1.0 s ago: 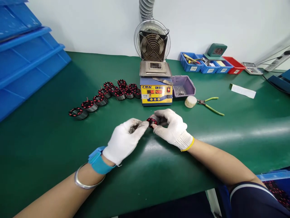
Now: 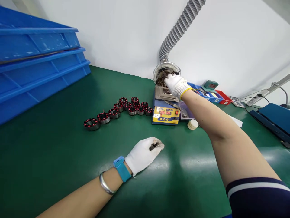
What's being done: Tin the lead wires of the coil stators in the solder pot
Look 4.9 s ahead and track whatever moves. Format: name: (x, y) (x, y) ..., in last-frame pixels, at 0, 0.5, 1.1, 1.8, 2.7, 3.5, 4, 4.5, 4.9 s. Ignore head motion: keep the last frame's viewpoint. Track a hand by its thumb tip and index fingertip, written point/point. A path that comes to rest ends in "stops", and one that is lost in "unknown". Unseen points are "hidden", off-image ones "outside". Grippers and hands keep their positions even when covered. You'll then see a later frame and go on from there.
black and red coil stator: (173, 85) (169, 79) (145, 125) (172, 85) (173, 86) (199, 142) stops
black and red coil stator: (92, 124) (92, 124) (92, 124) (92, 124) (92, 124) (97, 123) (138, 143) (153, 143) (158, 139)
left hand: (162, 146)/(162, 147) (158, 138)/(157, 133) (147, 130)/(144, 121) (153, 132)/(149, 124) (154, 133)/(150, 124) (110, 121)/(102, 121) (148, 149)/(144, 135) (155, 145)/(155, 132) (157, 147)/(156, 148)

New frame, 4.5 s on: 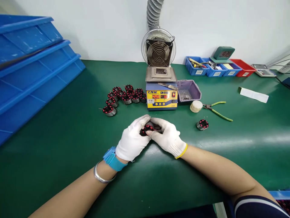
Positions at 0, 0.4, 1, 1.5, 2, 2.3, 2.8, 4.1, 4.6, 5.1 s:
black and red coil stator: (147, 130) (151, 126) (152, 121) (167, 57) (165, 61) (164, 53) (137, 81) (122, 104) (133, 104) (163, 61)
left hand: (149, 131)/(149, 118) (150, 134)/(150, 135) (130, 117)/(142, 123) (147, 127)/(150, 126) (150, 132)/(152, 126) (151, 132)/(152, 125) (145, 123)/(143, 111) (139, 121)/(133, 108) (143, 121)/(132, 107) (146, 122)/(139, 109)
right hand: (148, 131)/(147, 120) (152, 128)/(152, 116) (153, 122)/(155, 111) (166, 56)/(171, 57) (165, 61)/(167, 58) (163, 58)/(166, 53) (140, 79)/(146, 76) (123, 103)/(132, 90) (136, 102)/(138, 99) (164, 62)/(165, 55)

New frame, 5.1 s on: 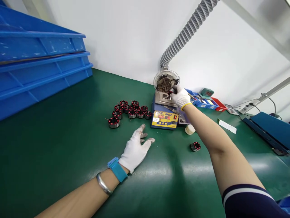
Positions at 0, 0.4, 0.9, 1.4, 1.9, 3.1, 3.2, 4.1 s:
black and red coil stator: (172, 93) (171, 93) (171, 93) (184, 105) (203, 147) stops
black and red coil stator: (114, 122) (114, 122) (114, 122) (126, 128) (137, 133) (146, 139) (149, 140) (157, 132)
left hand: (151, 138)/(145, 125) (151, 139)/(145, 126) (151, 139)/(145, 126) (140, 130)/(128, 117) (149, 139)/(140, 130) (150, 143)/(150, 131) (152, 145)/(152, 130) (143, 133)/(139, 144)
right hand: (171, 93)/(172, 88) (170, 95)/(170, 89) (171, 95)/(171, 90) (185, 105)/(183, 101) (205, 147)/(201, 145) (150, 141)/(149, 132) (151, 142)/(148, 133) (157, 135)/(159, 127)

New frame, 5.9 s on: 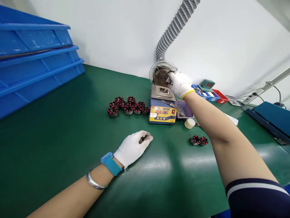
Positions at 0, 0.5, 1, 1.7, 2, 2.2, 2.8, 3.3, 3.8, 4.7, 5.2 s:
black and red coil stator: (169, 80) (167, 82) (164, 86) (159, 94) (171, 85) (171, 87) (171, 87) (172, 86) (219, 126) (209, 143) (209, 143)
black and red coil stator: (113, 112) (113, 112) (113, 112) (113, 112) (113, 112) (113, 113) (125, 122) (126, 123) (132, 125) (145, 139) (154, 131)
left hand: (151, 138)/(150, 138) (152, 138)/(151, 137) (148, 132)/(143, 120) (134, 121)/(116, 108) (129, 118)/(110, 107) (129, 119)/(115, 110) (131, 121)/(123, 122) (136, 122)/(125, 122) (144, 128)/(137, 123) (149, 141)/(147, 127) (147, 142)/(146, 145)
right hand: (170, 86)/(170, 77) (168, 89)/(167, 82) unknown

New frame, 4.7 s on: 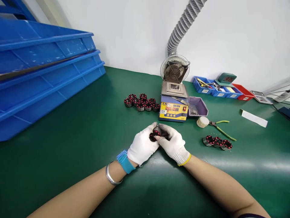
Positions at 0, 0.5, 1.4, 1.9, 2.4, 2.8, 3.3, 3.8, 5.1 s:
black and red coil stator: (155, 135) (164, 128) (163, 129) (163, 129) (183, 77) (180, 78) (179, 73) (140, 115) (180, 80)
left hand: (158, 137)/(157, 123) (155, 137)/(154, 141) (153, 132)/(151, 135) (154, 133)/(154, 134) (160, 136)/(161, 135) (161, 135)/(162, 136) (161, 133)/(160, 129) (146, 123)/(144, 114) (153, 123)/(147, 112)
right hand: (157, 136)/(158, 124) (164, 131)/(166, 120) (162, 131)/(165, 121) (163, 132)/(166, 121) (182, 83)/(183, 75) (180, 83)/(180, 76) (178, 79)/(180, 73) (140, 117)/(145, 107) (180, 80)/(181, 77)

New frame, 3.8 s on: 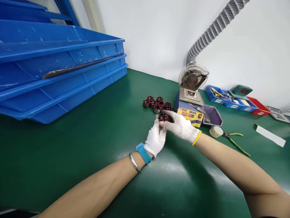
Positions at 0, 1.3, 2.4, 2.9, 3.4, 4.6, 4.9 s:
black and red coil stator: (163, 118) (200, 89) (210, 87) (273, 161) (256, 166) stops
bunch of black and red coil stators: (158, 105) (158, 105) (158, 105) (158, 105) (163, 108) (157, 127) (157, 127)
left hand: (165, 126)/(163, 117) (171, 126)/(164, 115) (170, 127)/(164, 116) (168, 117)/(160, 107) (173, 101)/(166, 97) (186, 150)/(176, 132) (187, 154)/(178, 128)
right hand: (162, 119)/(165, 111) (198, 89)/(199, 86) (206, 89)/(208, 85) (262, 160)/(255, 156) unknown

